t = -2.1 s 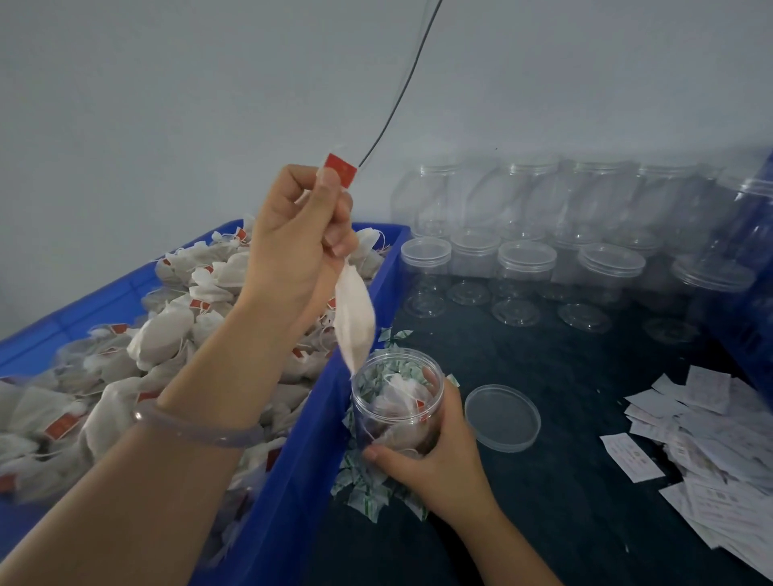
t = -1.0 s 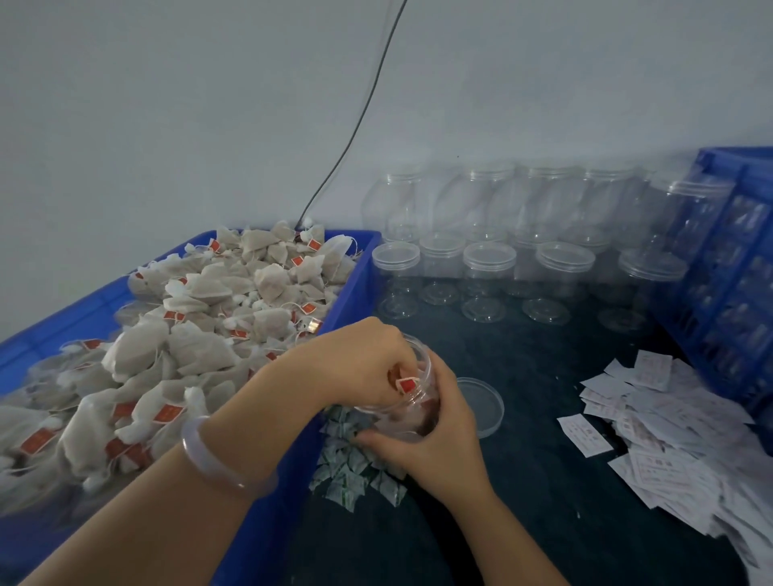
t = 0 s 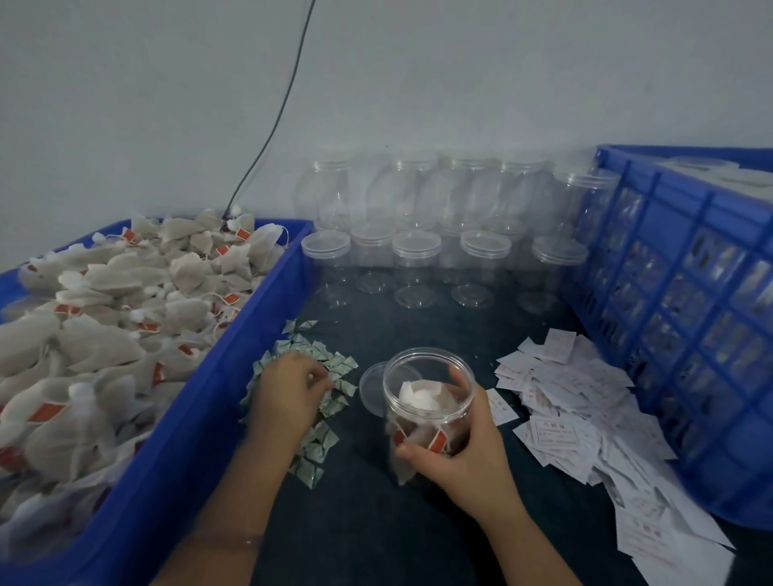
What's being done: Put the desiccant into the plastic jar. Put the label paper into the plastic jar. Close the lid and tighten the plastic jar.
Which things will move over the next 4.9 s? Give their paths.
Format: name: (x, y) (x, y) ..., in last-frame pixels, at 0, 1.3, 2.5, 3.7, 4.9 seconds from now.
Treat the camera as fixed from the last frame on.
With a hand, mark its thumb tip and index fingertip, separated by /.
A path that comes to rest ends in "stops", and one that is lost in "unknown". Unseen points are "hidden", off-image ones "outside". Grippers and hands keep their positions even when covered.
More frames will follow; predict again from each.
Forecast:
clear round jar lid: (379, 388) (379, 388) (379, 388) (419, 343) (412, 375)
small green desiccant packet: (316, 378) (445, 381) hidden (438, 372) hidden
white label paper: (499, 407) (499, 407) (410, 403) (421, 413) hidden
left hand: (332, 375)/(326, 373) (446, 444)/(420, 364) (449, 428)/(413, 364) (446, 434)/(411, 363) (440, 417)/(415, 381)
right hand: (396, 461)/(434, 370) (403, 457)/(435, 370) (413, 369)/(419, 410) (429, 337)/(432, 325) (373, 400)/(366, 357)

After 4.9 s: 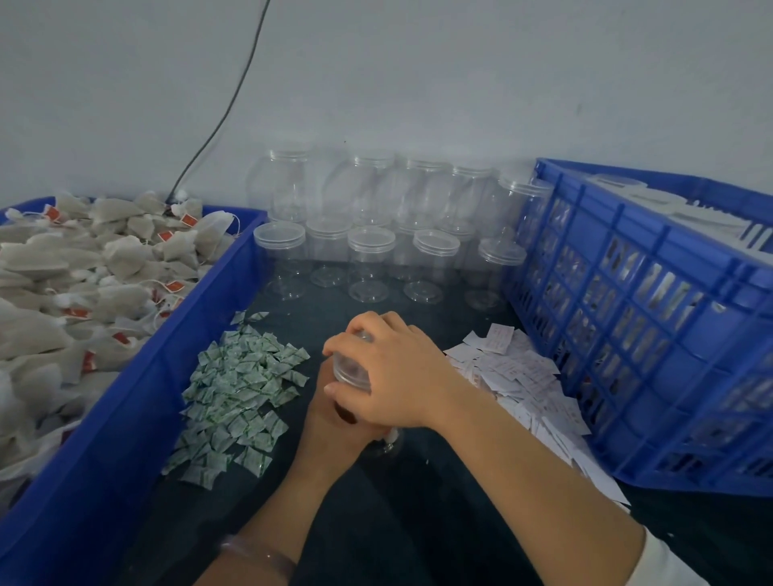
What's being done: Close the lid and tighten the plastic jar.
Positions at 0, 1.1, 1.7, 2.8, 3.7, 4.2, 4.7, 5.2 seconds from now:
clear plastic jar: (366, 399) (368, 398) (366, 402) (370, 400) (366, 405) (369, 404) (372, 405) (384, 403)
clear round jar lid: (364, 362) (365, 358) (362, 363) (364, 360) (362, 363) (368, 367) (371, 367) (384, 373)
left hand: (389, 402)/(366, 370) (393, 406)/(369, 363) (391, 406)/(374, 382) (379, 409)/(381, 397) (394, 422)/(381, 381) (397, 415)/(371, 360) (397, 417)/(371, 364) (403, 421)/(378, 368)
right hand: (324, 385)/(319, 345) (321, 377)/(323, 350) (321, 381)/(318, 354) (323, 361)/(335, 346) (322, 376)/(325, 369) (345, 424)/(319, 344) (361, 415)/(323, 343) (325, 340)/(402, 352)

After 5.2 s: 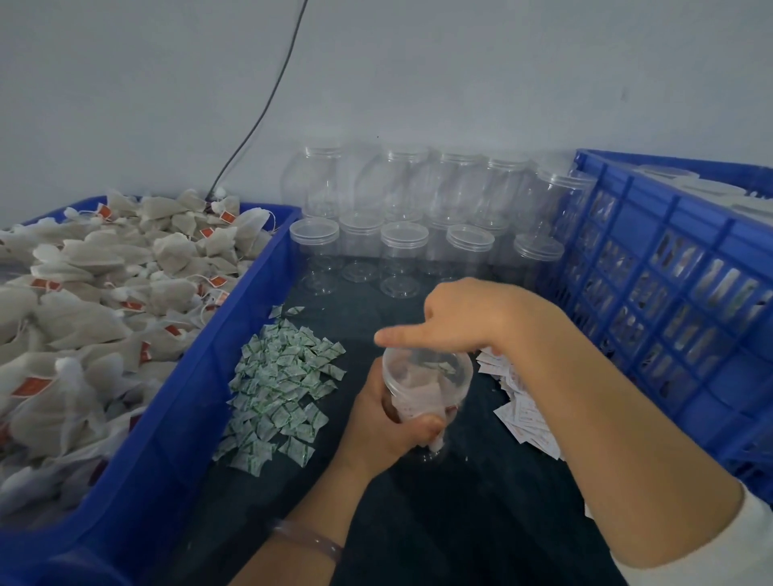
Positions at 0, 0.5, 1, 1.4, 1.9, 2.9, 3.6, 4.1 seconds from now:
clear round jar lid: (426, 369) (420, 364) (421, 363) (423, 349) (421, 359) (421, 365) (417, 369) (417, 375)
left hand: (444, 417)/(416, 364) (439, 410)/(412, 356) (442, 414)/(415, 358) (439, 415)/(411, 359) (440, 416)/(412, 358) (449, 415)/(415, 364) (443, 421)/(417, 363) (456, 438)/(409, 350)
right hand: (369, 335)/(444, 348) (435, 413)/(364, 351) (426, 426)/(372, 340) (429, 408)/(373, 324) (415, 417)/(374, 338) (351, 349)/(441, 360) (372, 406)/(356, 351) (370, 406)/(357, 346)

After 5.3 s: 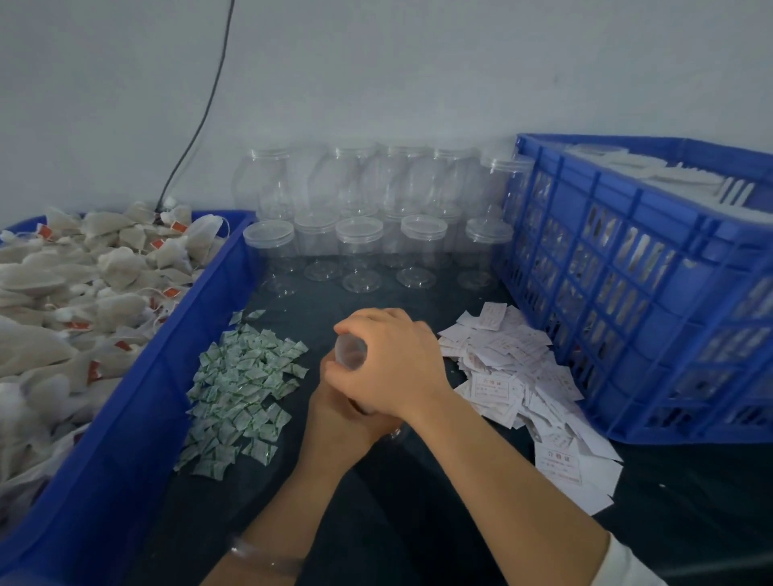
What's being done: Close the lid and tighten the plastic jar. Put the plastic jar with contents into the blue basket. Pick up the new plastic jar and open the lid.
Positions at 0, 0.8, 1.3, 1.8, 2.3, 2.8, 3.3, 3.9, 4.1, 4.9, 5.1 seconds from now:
clear plastic jar: (371, 384) (727, 85) (747, 184) (726, 225) hidden hidden hidden hidden hidden hidden hidden
clear round jar lid: (366, 350) outside (757, 144) hidden hidden hidden hidden hidden hidden hidden hidden
clear plastic jar: (355, 184) (355, 184) (355, 184) (355, 184) (355, 184) (355, 184) (355, 184) (355, 184) (354, 180) (361, 189) (343, 295)
clear round jar lid: (355, 151) (355, 151) (355, 151) (355, 151) (355, 151) (355, 151) (355, 151) (355, 151) (350, 149) (361, 149) (337, 248)
left hand: (406, 417)/(368, 361) (708, 159)/(655, 13) (700, 174)/(715, 131) (716, 192)/(713, 200) (512, 208)/(520, 165) (353, 254)/(339, 227) (357, 235)/(346, 222) (369, 186)/(325, 178) (367, 186)/(326, 180) (381, 216)/(333, 185) (390, 323)/(329, 268)
right hand: (325, 361)/(331, 325) (669, 72)/outside (702, 171)/(724, 154) (720, 198)/(696, 195) (643, 124)/(651, 85) (384, 265)/(386, 252) (360, 237)/(366, 227) (364, 243)/(369, 216) (367, 238)/(370, 217) (368, 216)/(382, 189) (375, 336)/(368, 281)

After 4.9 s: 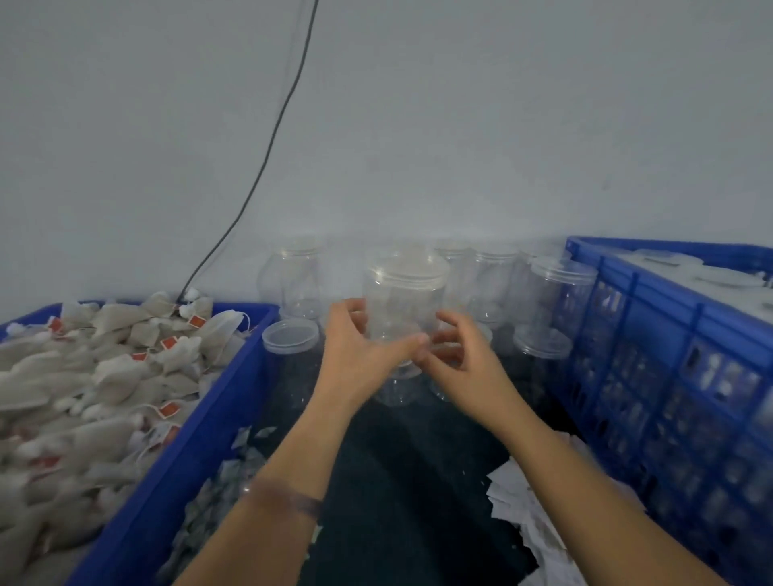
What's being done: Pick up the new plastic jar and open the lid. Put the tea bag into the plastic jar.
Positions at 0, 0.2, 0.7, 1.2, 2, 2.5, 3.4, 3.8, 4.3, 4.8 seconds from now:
clear plastic jar: (405, 312) (379, 461) outside outside (390, 581) (388, 579) (253, 456) (189, 535) (161, 560) (214, 555)
clear round jar lid: (407, 267) (375, 398) (389, 531) (386, 540) (383, 495) (431, 500) (422, 520) stops
white tea bag with red tag: hidden hidden hidden hidden hidden hidden hidden hidden (125, 394) (230, 562)
left hand: (425, 341)/(369, 297) (438, 499)/(359, 407) outside/(386, 529) outside/(384, 518) outside/(375, 515) outside/(374, 508) (150, 370)/(239, 359) (141, 415)/(154, 395) (137, 391)/(130, 380) (221, 410)/(236, 408)
right hand: (411, 344)/(426, 305) (417, 518)/(409, 435) (341, 560)/(361, 496) (344, 576)/(326, 483) (338, 566)/(322, 443) (403, 512)/(452, 447) (301, 404)/(269, 374) outside/(235, 446) outside/(214, 477) outside/(247, 467)

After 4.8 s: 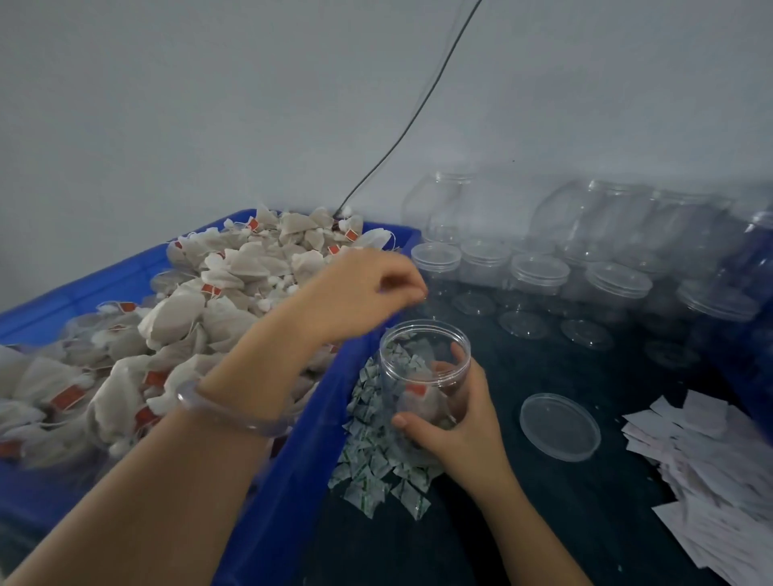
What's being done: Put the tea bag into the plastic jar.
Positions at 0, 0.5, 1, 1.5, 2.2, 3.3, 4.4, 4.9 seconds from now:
clear plastic jar: (423, 389) (428, 404) (458, 398) (477, 430) (477, 427) (463, 433) stops
white tea bag with red tag: (423, 402) (430, 418) (447, 405) (463, 437) (453, 442) (442, 457) stops
white tea bag with red tag: hidden hidden (347, 311) (477, 335) (476, 459) (468, 465) stops
white tea bag with red tag: hidden hidden hidden hidden (333, 333) (371, 261) (475, 438) (476, 438)
white tea bag with red tag: hidden hidden hidden hidden hidden hidden (327, 326) (362, 283)
left hand: (419, 291)/(428, 293) (321, 335)/(322, 341) (329, 307)/(331, 310) (486, 321)/(473, 315) (336, 332)/(333, 329) (362, 233)/(356, 242) (326, 329)/(313, 333) (360, 261)/(357, 250)
right hand: (388, 427)/(432, 342) (393, 455)/(443, 364) (416, 443)/(467, 359) (440, 478)/(478, 385) (442, 488)/(479, 387) (435, 489)/(464, 392) stops

